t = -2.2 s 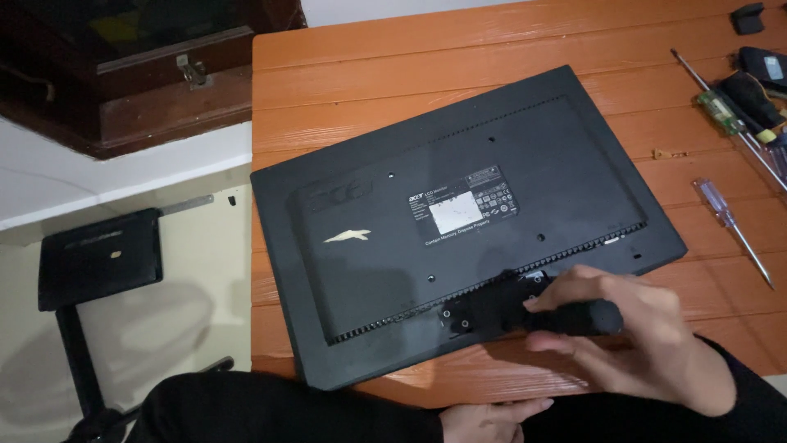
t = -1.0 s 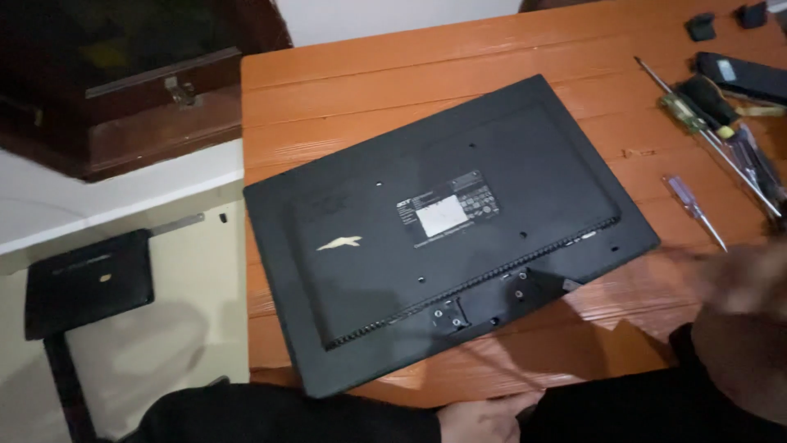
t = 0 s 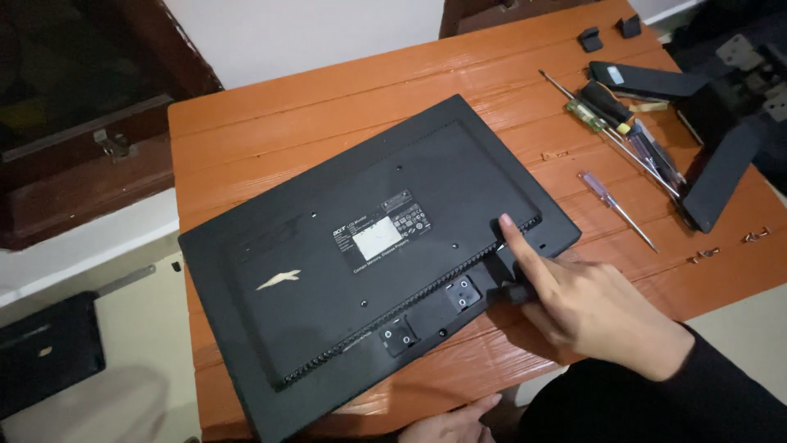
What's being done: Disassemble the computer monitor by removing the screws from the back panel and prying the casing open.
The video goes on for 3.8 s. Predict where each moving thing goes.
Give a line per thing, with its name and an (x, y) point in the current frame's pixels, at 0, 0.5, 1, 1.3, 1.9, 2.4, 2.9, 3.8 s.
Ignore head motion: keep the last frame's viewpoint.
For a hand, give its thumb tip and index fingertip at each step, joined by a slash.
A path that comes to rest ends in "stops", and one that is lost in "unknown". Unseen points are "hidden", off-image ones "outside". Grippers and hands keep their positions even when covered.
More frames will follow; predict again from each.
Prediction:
black Acer monitor: (379, 251) (379, 251) (379, 251) (379, 251) (427, 238) (437, 243) (432, 241) (434, 232)
black-handled screwdriver: (516, 294) (535, 292) (540, 280) (539, 284) (557, 305) (627, 341) (581, 337) (539, 359)
left hand: (469, 419)/(474, 394) (468, 422)/(484, 407) (475, 439)/(490, 421) outside/(480, 431) (497, 426)/(517, 416) outside/(491, 422) outside/(479, 427) outside/(482, 418)
right hand: (532, 301)/(507, 225) (550, 289)/(519, 249) (549, 283)/(519, 242) (551, 289)/(523, 243) (572, 305)/(552, 268) (601, 344)/(597, 333) (568, 352)/(539, 317) (505, 361)/(494, 337)

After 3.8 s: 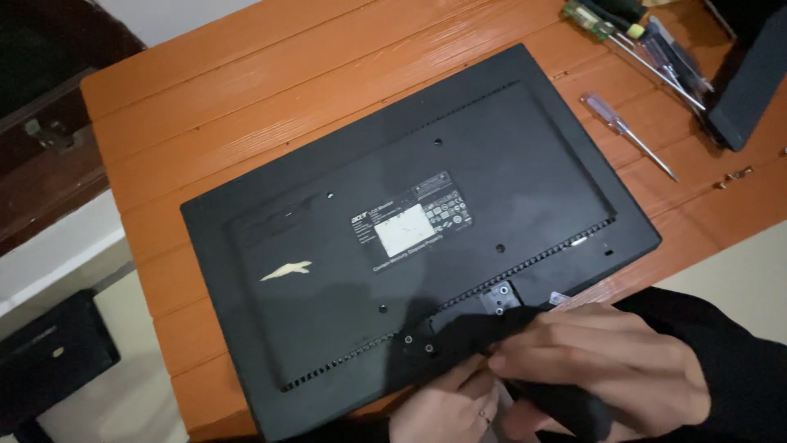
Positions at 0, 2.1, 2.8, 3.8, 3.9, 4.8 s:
black-handled screwdriver: (559, 401) (513, 324) (482, 320) (472, 311) (496, 308) (506, 342)
left hand: (480, 426)/(493, 395) (517, 415)/(535, 416) (467, 345)/(466, 307) (478, 336)/(470, 291) (480, 339)/(480, 300) (487, 343)/(474, 313)
right hand: (516, 414)/(498, 363) (492, 338)/(478, 326) (501, 347)/(467, 268) (545, 190)/(527, 133) (559, 281)/(510, 222) (548, 354)/(506, 363)

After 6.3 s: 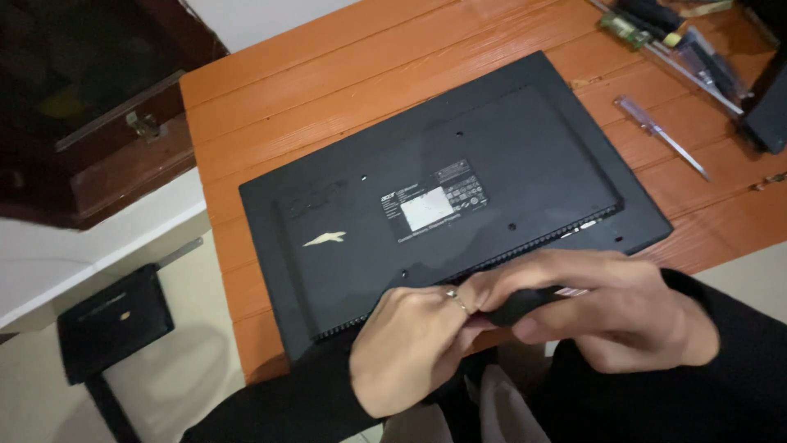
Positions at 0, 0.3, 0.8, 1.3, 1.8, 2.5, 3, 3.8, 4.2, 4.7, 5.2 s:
black-handled screwdriver: (514, 306) (504, 312) (507, 293) (517, 288) (517, 303) (512, 316) (506, 315) (431, 270) (432, 269) (426, 267) (415, 261)
metal tweezers: (719, 66) (719, 66) (719, 66) (719, 66) (719, 66) (719, 66) (719, 66) (719, 66) (719, 66) (715, 69) (675, 62)
left hand: (479, 318)/(483, 296) (476, 319)/(483, 308) (499, 323)/(491, 296) (487, 313)/(500, 286) (493, 323)/(495, 292) (494, 325)/(488, 296) (486, 318)/(479, 305) (478, 305)/(458, 248) (477, 304)/(456, 244) (475, 303)/(449, 240) (459, 303)/(437, 241)
right hand: (556, 299)/(521, 331) (519, 354)/(509, 328) (535, 295)/(510, 310) (552, 286)/(533, 295) (516, 335)/(540, 296) (524, 336)/(522, 325) (516, 335)/(507, 325) (754, 60)/(753, 57) (739, 65)/(741, 66) (721, 82)/(727, 75) (692, 59)/(698, 61)

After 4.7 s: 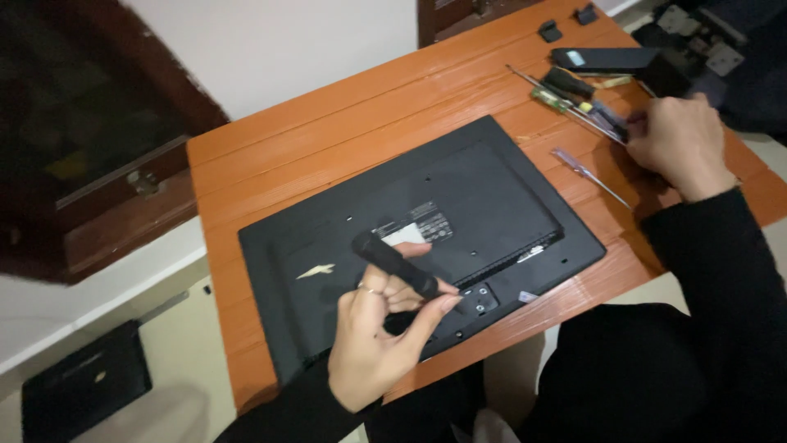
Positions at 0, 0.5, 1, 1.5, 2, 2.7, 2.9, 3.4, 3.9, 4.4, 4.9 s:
black-handled screwdriver: (409, 273) (400, 269) (386, 254) (388, 255) (394, 255) (393, 256) (392, 255) (387, 256) (381, 257) (378, 250) (378, 249)
metal tweezers: (617, 121) (599, 115) (576, 162) (518, 281) (476, 319) (472, 342) (470, 343) (499, 347) (692, 157) (762, 128) outside
small metal screw: (459, 333) (459, 333) (459, 333) (459, 333) (459, 333) (459, 333) (456, 336) (454, 334) (571, 227) (681, 128) (723, 158)
left hand: (451, 300)/(427, 251) (438, 301)/(417, 252) (424, 285)/(400, 233) (424, 286)/(403, 233) (429, 288)/(408, 232) (427, 289)/(408, 232) (427, 287)/(406, 233) (425, 286)/(403, 235) (423, 283)/(399, 230) (420, 278)/(395, 225) (422, 274)/(399, 223)
right hand: (638, 131)/(642, 126) (617, 115)/(622, 116) (607, 113)/(613, 90) (541, 304)/(539, 282) (495, 343)/(492, 329) (505, 353)/(489, 351) (505, 353)/(491, 353) (522, 373)/(508, 354) (694, 147)/(723, 151) (765, 119)/outside outside

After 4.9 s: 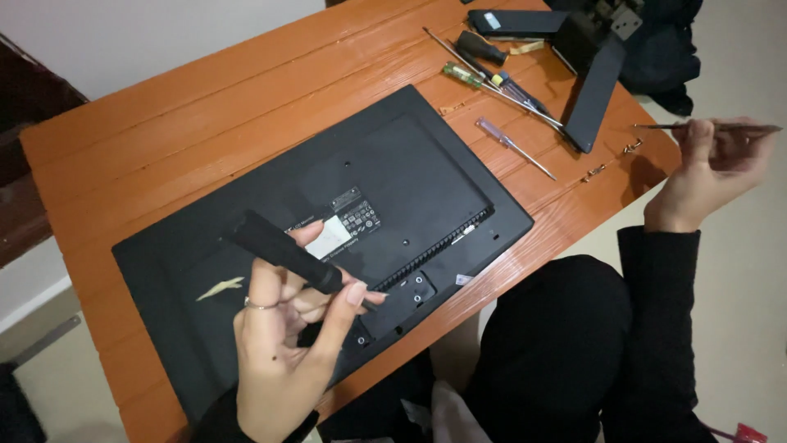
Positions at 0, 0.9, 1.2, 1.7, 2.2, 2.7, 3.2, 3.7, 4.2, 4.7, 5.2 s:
black Acer monitor: (327, 246) (327, 246) (327, 246) (327, 246) (327, 246) (327, 246) (327, 246) (327, 246) (327, 246) (368, 202) (379, 223)
black-handled screwdriver: (301, 263) (329, 241) (328, 242) (304, 275) (288, 344) (412, 384) (603, 168) (515, 120) (541, 131) stops
small clear purple screwdriver: (512, 145) (512, 145) (512, 145) (512, 145) (512, 145) (512, 145) (512, 145) (512, 145) (505, 99) (594, 120) (572, 298)
metal tweezers: (707, 128) (643, 168) (652, 167) (581, 159) (563, 132) stops
small metal screw: (635, 127) (576, 180) (592, 178) stops
left hand: (356, 285)/(323, 228) (362, 277)/(323, 217) (361, 275)/(325, 221) (367, 279)/(334, 223) (362, 287)/(329, 222) (401, 337)/(389, 290) (328, 275)/(333, 248) (294, 333)/(243, 195) outside/(109, 337) (186, 256)/(154, 211) (249, 141)/(227, 117)
right hand: (701, 113)/(719, 123) (632, 159)/(652, 161) (638, 159)/(658, 165) (575, 161)/(580, 158) (580, 147)/(575, 126) (416, 341)/(382, 274) (621, 164)/(595, 145) (502, 144)/(511, 128) (517, 106)/(513, 98) (593, 111)/(611, 110) (575, 300)/(597, 308)

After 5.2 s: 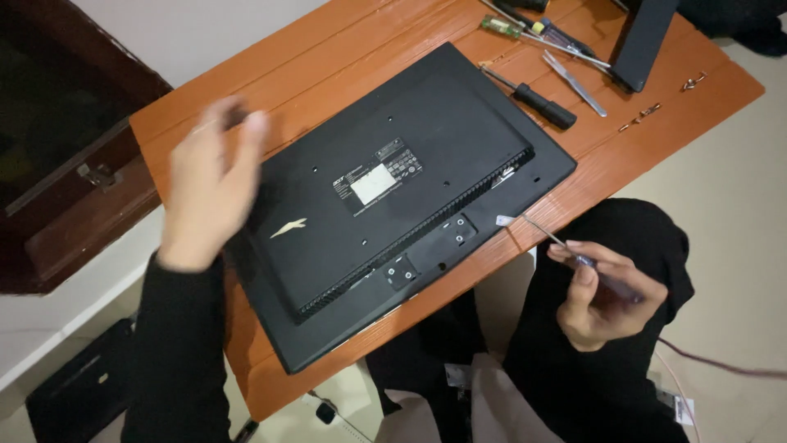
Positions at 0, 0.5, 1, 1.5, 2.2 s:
small clear purple screwdriver: (584, 261) (565, 267) (556, 261) (551, 240) (566, 233)
left hand: (260, 120)/(244, 101) (364, 116)/(360, 134) (361, 128)/(358, 126) (368, 133)/(355, 119) (381, 177)/(344, 113)
right hand: (585, 262)/(609, 269) (567, 273)/(589, 277) (536, 255)/(556, 250) (556, 252)/(552, 235) (552, 233)/(580, 221)

